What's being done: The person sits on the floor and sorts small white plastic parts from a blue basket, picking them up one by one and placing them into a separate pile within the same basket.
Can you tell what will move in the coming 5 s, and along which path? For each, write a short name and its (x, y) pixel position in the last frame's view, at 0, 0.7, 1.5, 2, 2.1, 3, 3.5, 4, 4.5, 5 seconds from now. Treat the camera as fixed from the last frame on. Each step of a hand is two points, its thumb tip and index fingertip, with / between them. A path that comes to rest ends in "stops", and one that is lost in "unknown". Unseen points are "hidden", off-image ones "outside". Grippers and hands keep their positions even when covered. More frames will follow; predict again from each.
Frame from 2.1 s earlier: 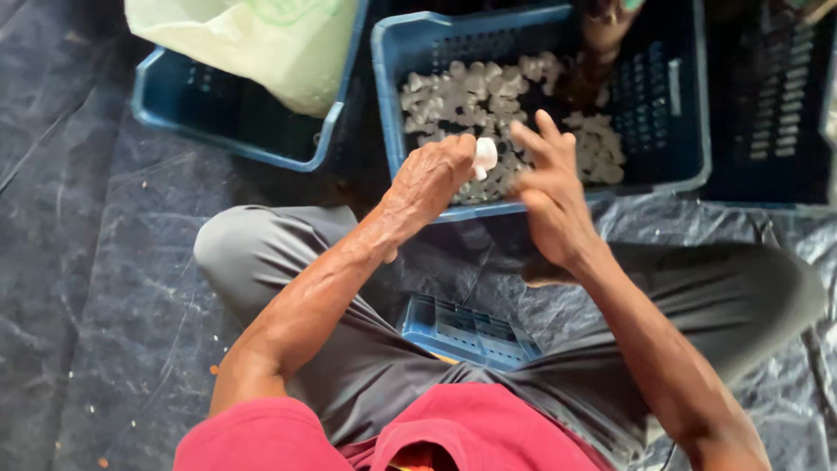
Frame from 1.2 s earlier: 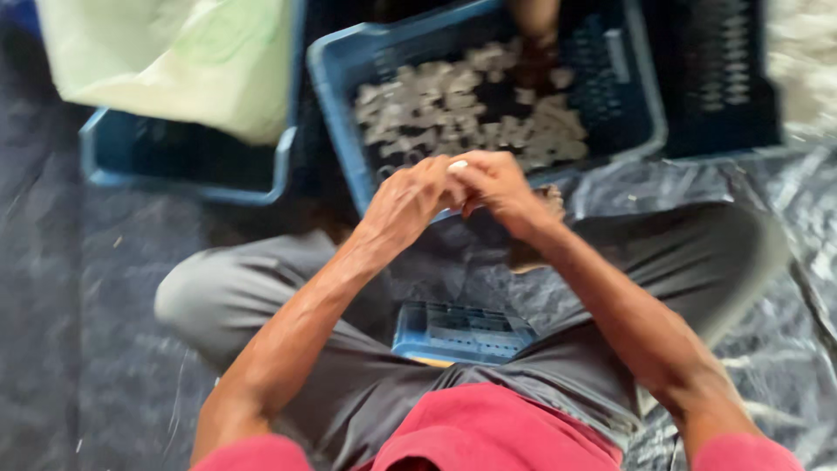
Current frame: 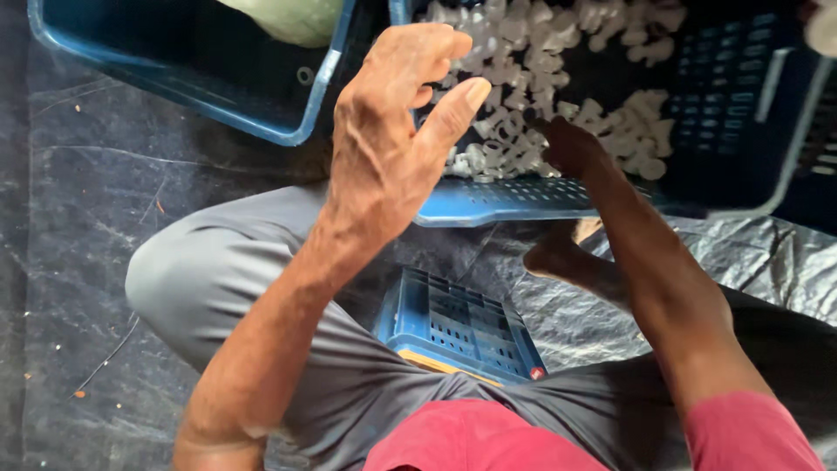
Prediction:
small white plastic part: hidden (552, 130) (567, 231) (523, 182) (525, 190) hidden hidden hidden hidden hidden
left hand: (484, 89)/(461, 50) (509, 147)/(496, 110) (576, 178)/(544, 186) (539, 141)/(502, 158) (536, 146)/(499, 160) (550, 145)/(537, 118) (459, 61)/(460, 52) (466, 66)/(457, 49) (562, 175)/(541, 178) (568, 162)/(539, 169)
right hand: (538, 148)/(528, 116) (548, 145)/(558, 122) (581, 263)/(594, 225) (697, 356)/(602, 302) (693, 268)/(601, 234) outside/(796, 182) (519, 149)/(521, 128) (515, 158)/(507, 133) (556, 207)/(557, 179) (573, 232)/(582, 197)

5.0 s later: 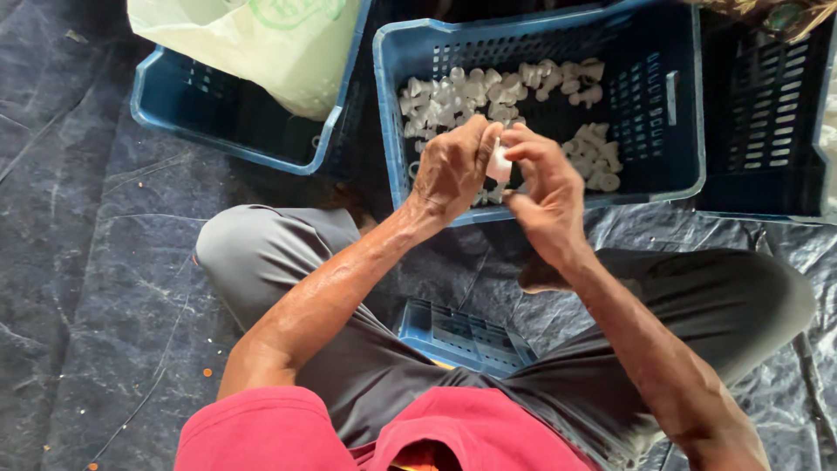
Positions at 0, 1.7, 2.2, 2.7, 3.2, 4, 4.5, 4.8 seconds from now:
small white plastic part: hidden hidden hidden hidden (503, 151) (491, 171) (489, 158) (474, 145)
left hand: (497, 129)/(482, 144) (482, 122)/(474, 109) (440, 74)/(432, 78) (378, 46)/(377, 54) (497, 161)/(476, 133) (492, 191)/(476, 184) (482, 176)/(470, 164) (473, 161)/(457, 149)
right hand: (512, 182)/(514, 157) (812, 148)/(762, 148) (520, 177)/(521, 168) (477, 177)/(492, 173) (507, 159)/(490, 161) (513, 195)/(505, 178) (516, 171)/(512, 144) (536, 200)/(503, 201)

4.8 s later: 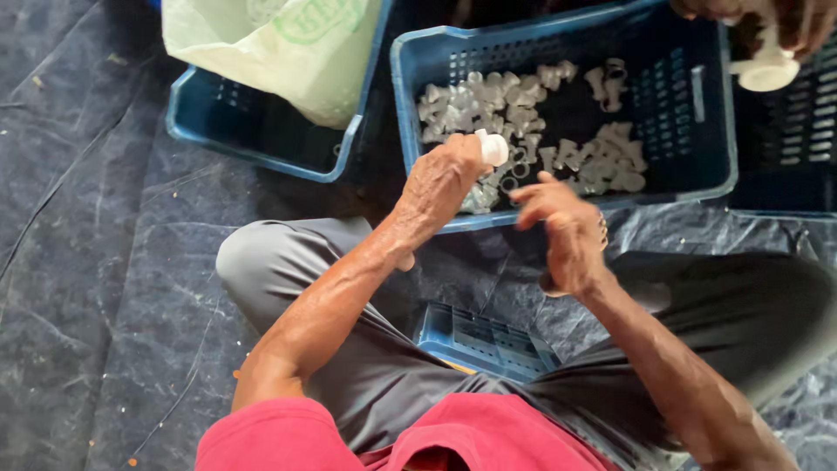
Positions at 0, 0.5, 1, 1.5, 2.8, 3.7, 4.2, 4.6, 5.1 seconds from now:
small white plastic part: (492, 149) (486, 144) (502, 158) (509, 162) (517, 191) hidden hidden hidden hidden
small white plastic part: hidden hidden hidden hidden hidden hidden hidden (501, 156) (519, 180)
left hand: (491, 165)/(475, 153) (479, 160)/(471, 157) (491, 174)/(482, 166) (502, 178)/(488, 169) (513, 216)/(485, 178) (444, 92)/(432, 79) (364, 67)/(370, 67) (422, 102)/(421, 97) (511, 151)/(497, 166)
right hand: (555, 202)/(522, 204) (495, 229)/(512, 207) (516, 201)/(527, 142) (527, 194)/(522, 150) (524, 193)/(517, 179) (591, 143)/(591, 142) (480, 162)/(493, 141) (506, 154)/(505, 157) (554, 181)/(541, 164)

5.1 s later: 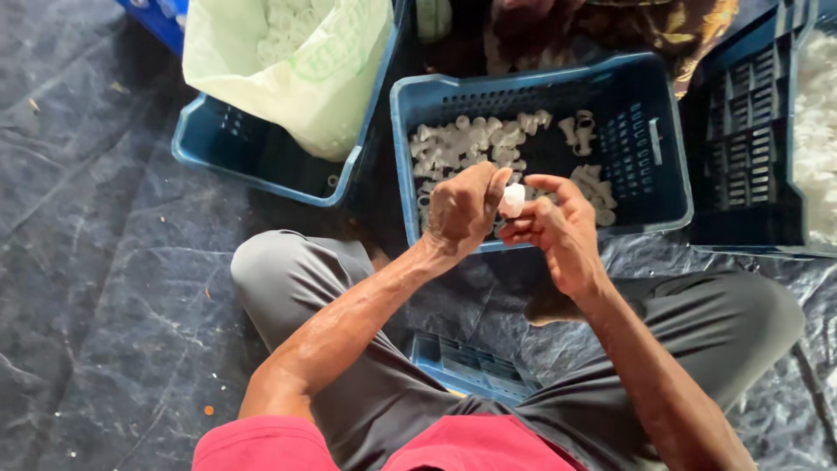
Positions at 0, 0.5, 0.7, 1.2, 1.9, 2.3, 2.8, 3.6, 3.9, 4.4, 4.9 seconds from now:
small white plastic part: (511, 200) (508, 202) (508, 204) (490, 194) (497, 202) (489, 194) (538, 224) hidden hidden hidden hidden
small white plastic part: hidden hidden hidden hidden hidden hidden hidden hidden hidden (430, 62) (418, 89)
left hand: (505, 174)/(491, 189) (501, 166)/(489, 186) (503, 172)/(484, 188) (491, 165)/(469, 182) (496, 175)/(474, 189) (488, 165)/(466, 182) (494, 174)/(489, 159) (450, 115)/(446, 119) (395, 85)/(405, 92) (373, 84)/(384, 95) (398, 103)/(404, 107)
right hand: (542, 201)/(530, 187) (558, 189)/(548, 166) (547, 221)/(514, 190) (546, 224)/(511, 230) (542, 207)/(518, 175) (543, 207)/(522, 182) (554, 212)/(544, 219) (562, 185)/(558, 186) (508, 198)/(496, 181) (493, 223)/(494, 223) (485, 195)/(484, 175)

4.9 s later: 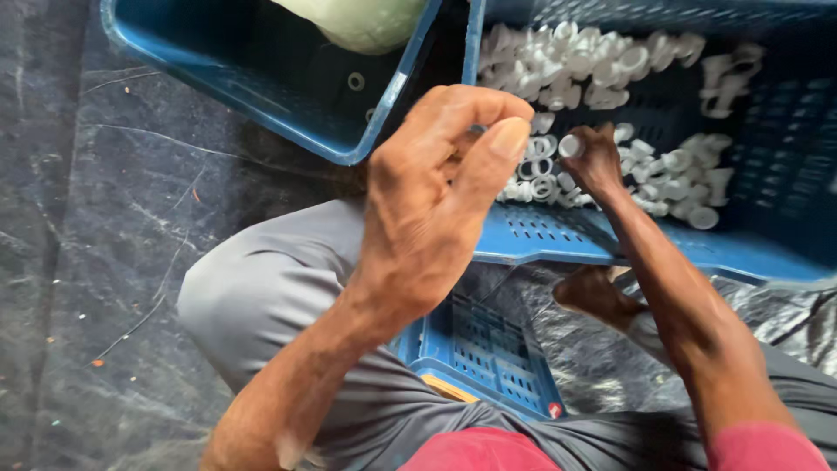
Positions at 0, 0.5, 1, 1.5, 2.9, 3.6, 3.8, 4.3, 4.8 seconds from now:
small white plastic part: (572, 147) hidden hidden outside hidden hidden hidden hidden hidden
small white plastic part: hidden hidden hidden hidden hidden hidden hidden (603, 157) (617, 276)
left hand: (511, 142)/(516, 131) (627, 258)/(603, 255) (652, 271)/(605, 260) (627, 230)/(580, 235) (617, 241)/(626, 204) (583, 155)/(574, 124) (541, 142)/(535, 117) (529, 149)/(521, 130) (630, 241)/(618, 219)
right hand: (560, 156)/(568, 127) (618, 299)/(620, 245) (640, 353)/(661, 337) (797, 384)/(716, 318) (746, 261)/(723, 250) (706, 187)/(703, 176) (628, 166)/(642, 143) (608, 149)/(608, 149) (657, 295)/(638, 266)

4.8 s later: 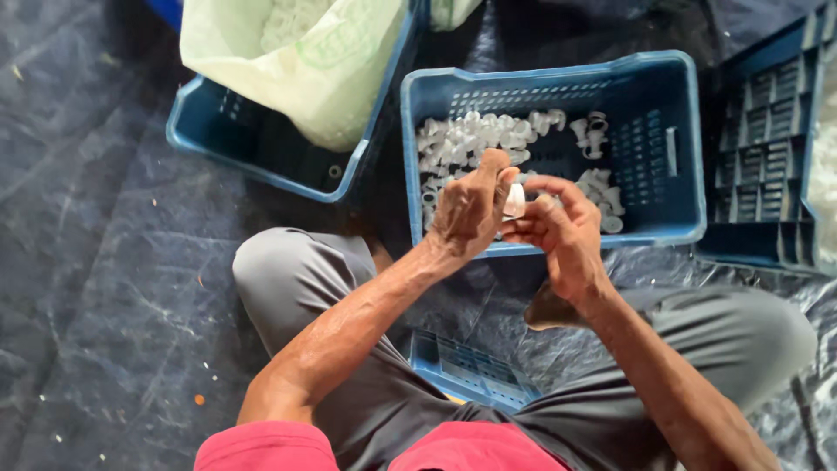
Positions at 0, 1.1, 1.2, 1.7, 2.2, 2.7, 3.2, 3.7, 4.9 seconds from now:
small white plastic part: (514, 200) (495, 188) (495, 188) (498, 197) (542, 204) hidden hidden hidden hidden
small white plastic part: hidden hidden hidden hidden hidden hidden hidden (542, 171) (519, 214)
left hand: (511, 172)/(503, 166) (483, 161)/(483, 151) (483, 164)/(482, 149) (483, 172)/(483, 159) (523, 186)/(524, 143) (508, 152)/(499, 121) (455, 113)/(443, 95) (462, 132)/(453, 122) (520, 188)/(503, 185)
right hand: (538, 200)/(525, 192) (524, 264)/(518, 237) (546, 245)/(525, 216) (597, 208)/(546, 204) (560, 205)/(550, 206) (681, 191)/(660, 191) (545, 194)/(546, 174) (544, 167)/(554, 165) (551, 236)/(519, 225)

